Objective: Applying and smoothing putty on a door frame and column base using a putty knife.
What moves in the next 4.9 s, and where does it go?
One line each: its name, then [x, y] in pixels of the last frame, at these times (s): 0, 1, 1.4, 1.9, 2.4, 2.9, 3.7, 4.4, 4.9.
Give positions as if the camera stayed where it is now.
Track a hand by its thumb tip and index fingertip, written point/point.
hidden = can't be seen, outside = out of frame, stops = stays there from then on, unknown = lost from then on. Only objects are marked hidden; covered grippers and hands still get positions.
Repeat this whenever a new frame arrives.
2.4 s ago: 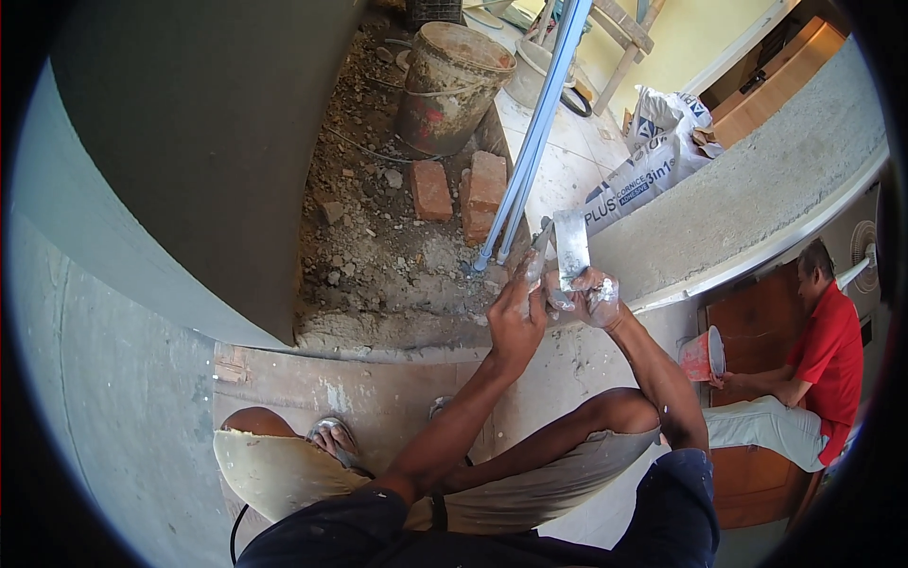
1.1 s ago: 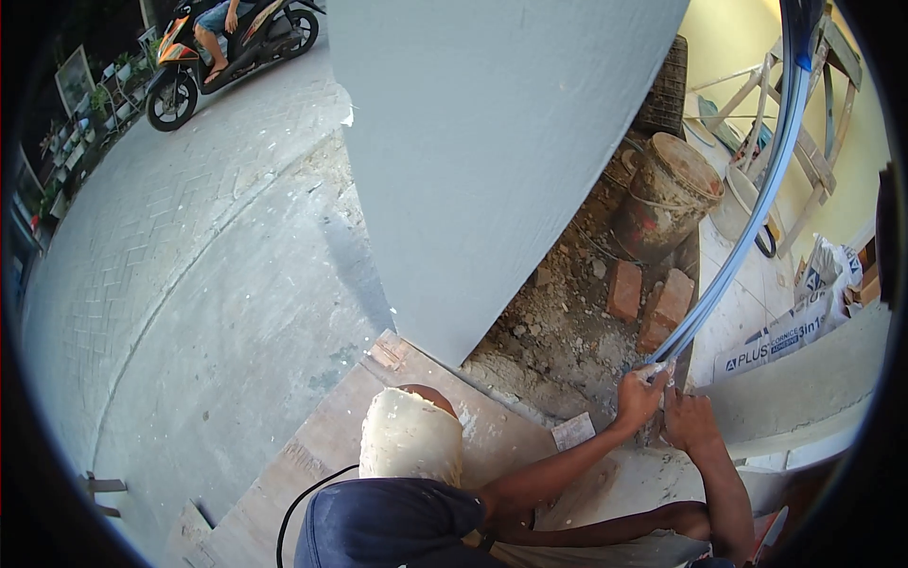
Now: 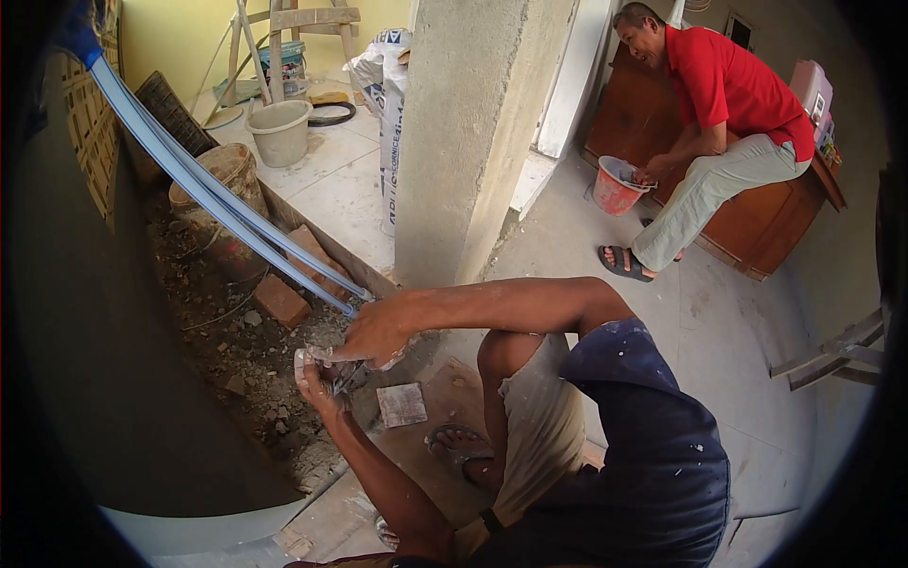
narrow metal putty knife: [329, 358] [333, 369] [326, 374] [330, 360] [340, 359] [343, 358] [346, 357] [379, 365] hidden
left hand: [305, 357]/[313, 352] [302, 365]/[301, 346] [295, 370]/[297, 349] [306, 358]/[309, 342] [311, 355]/[315, 342] [308, 357]/[314, 352] [319, 359]/[324, 356] [323, 370]/[327, 376] [339, 336]/[361, 354]
right hand: [376, 362]/[338, 353] [316, 355]/[319, 382] [317, 366]/[326, 390] [330, 358]/[343, 377] [345, 365]/[334, 363] [351, 367]/[345, 363] [346, 363]/[379, 367] [383, 372]/[392, 363] [434, 341]/[417, 326]

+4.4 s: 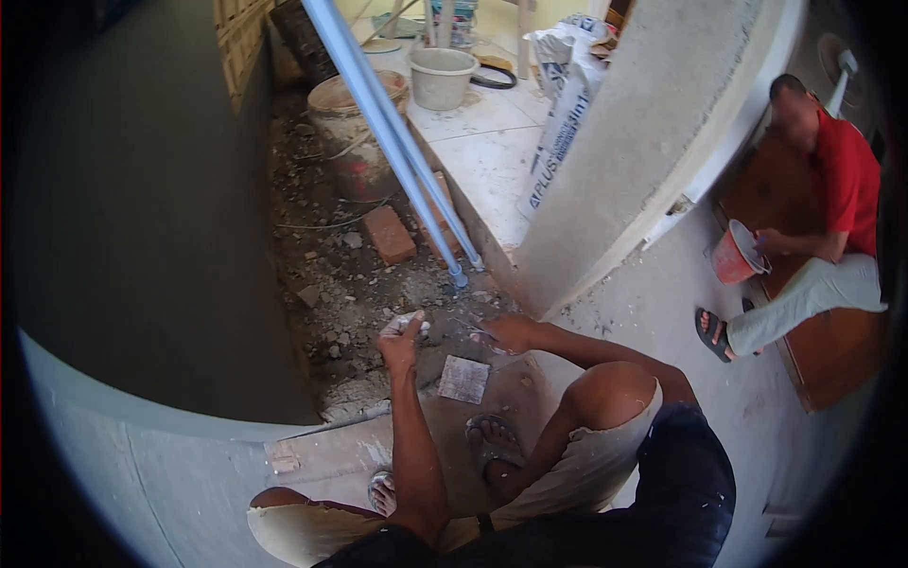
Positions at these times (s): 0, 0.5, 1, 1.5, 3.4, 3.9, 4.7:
narrow metal putty knife: [480, 332] hidden hidden hidden [489, 377] stops
left hand: [422, 313]/[422, 320] [452, 288]/[463, 313] [511, 246]/[527, 247] [487, 242]/[507, 242] [424, 290]/[439, 290] stops
right hand: [478, 340]/[488, 335] [534, 333]/[525, 312] [535, 268]/[528, 266] [502, 254]/[508, 251] [469, 297]/[475, 284] [454, 287]/[464, 277] [459, 294]/[471, 281]

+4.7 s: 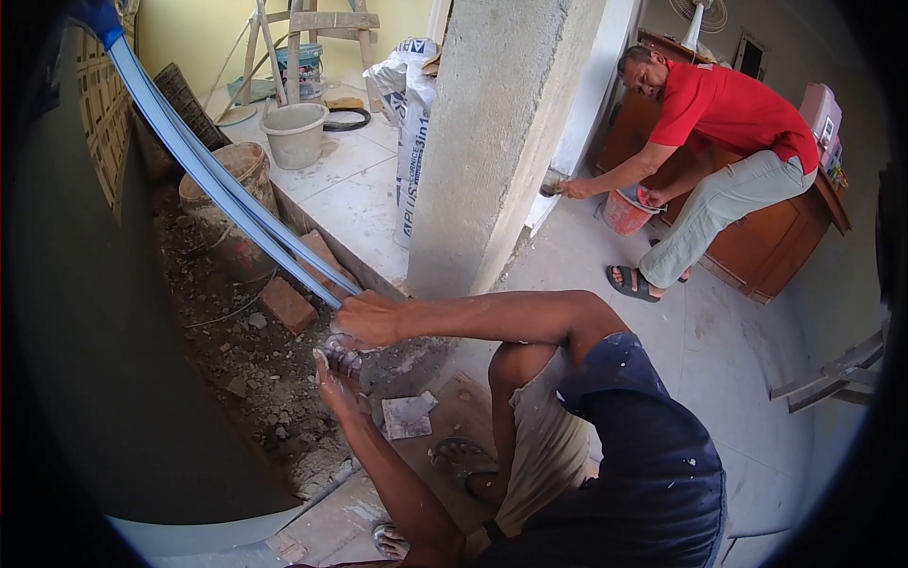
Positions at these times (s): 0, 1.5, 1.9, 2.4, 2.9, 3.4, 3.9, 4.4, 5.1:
left hand: [315, 351]/[329, 344] [351, 306]/[365, 310] [370, 312]/[383, 315] [358, 314]/[366, 302] [335, 334]/[360, 330] [325, 324]/[343, 312] [346, 327]/[349, 318] [341, 338]/[348, 326] [320, 328]/[334, 319]
right hand: [352, 345]/[358, 330] [372, 309]/[366, 305] [373, 329]/[360, 323] [364, 332]/[336, 323] [347, 317]/[343, 322] [343, 328]/[353, 323] [342, 320]/[366, 315] [365, 360]/[343, 358] [374, 346]/[338, 332]

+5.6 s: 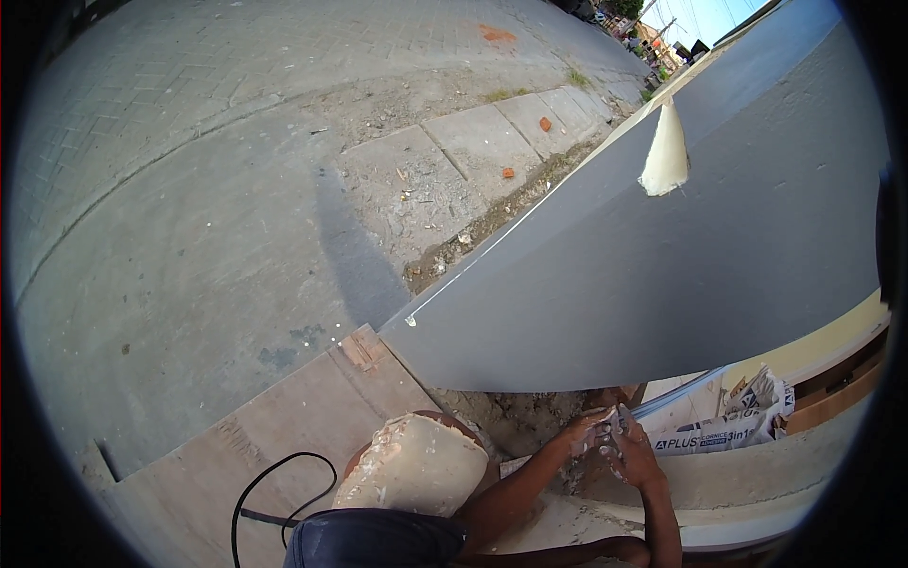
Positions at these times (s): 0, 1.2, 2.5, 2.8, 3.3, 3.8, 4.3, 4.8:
left hand: [608, 411]/[615, 414] [594, 422]/[607, 419] [571, 387]/[570, 410] [556, 380]/[580, 407] [573, 386]/[607, 399] [579, 392]/[609, 401] [590, 408]/[583, 421] [550, 387]/[554, 418]
right hand: [605, 453]/[612, 423] [597, 469]/[602, 433] [599, 449]/[599, 440] [607, 442]/[612, 440] [611, 438]/[615, 435] [615, 432]/[620, 434] [620, 431]/[625, 437] [612, 444]/[617, 441]

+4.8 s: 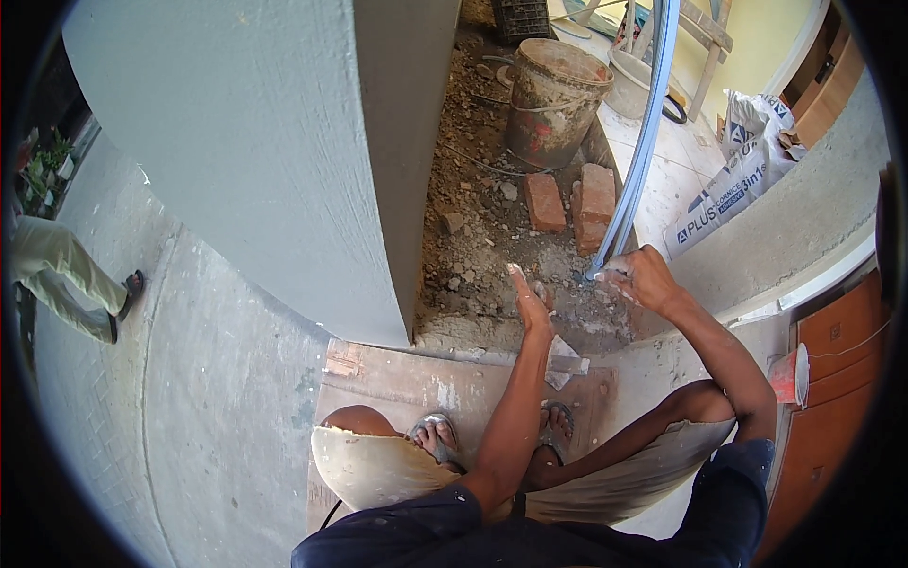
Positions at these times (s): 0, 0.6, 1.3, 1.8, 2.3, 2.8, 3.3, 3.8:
narrow metal putty knife: [569, 365] [569, 365] [598, 355] [602, 353] [615, 313] [587, 333] [576, 325] [576, 329]
wide square putty scraper: [560, 364] [560, 364] [558, 359] [560, 311] [572, 319] [595, 315] [584, 307] [584, 310]
left hand: [506, 269]/[538, 291] [545, 295]/[538, 311] [530, 354]/[521, 353] [530, 326]/[534, 326] [541, 334]/[546, 334] [563, 341]/[560, 338] [551, 326]/[546, 320] [550, 329]/[545, 325]
right hand: [608, 282]/[613, 275] [601, 331]/[611, 326] [591, 365]/[594, 366] [596, 364]/[604, 353] [606, 319]/[611, 307] [595, 322]/[592, 318] [580, 333]/[600, 325] [582, 329]/[573, 327]

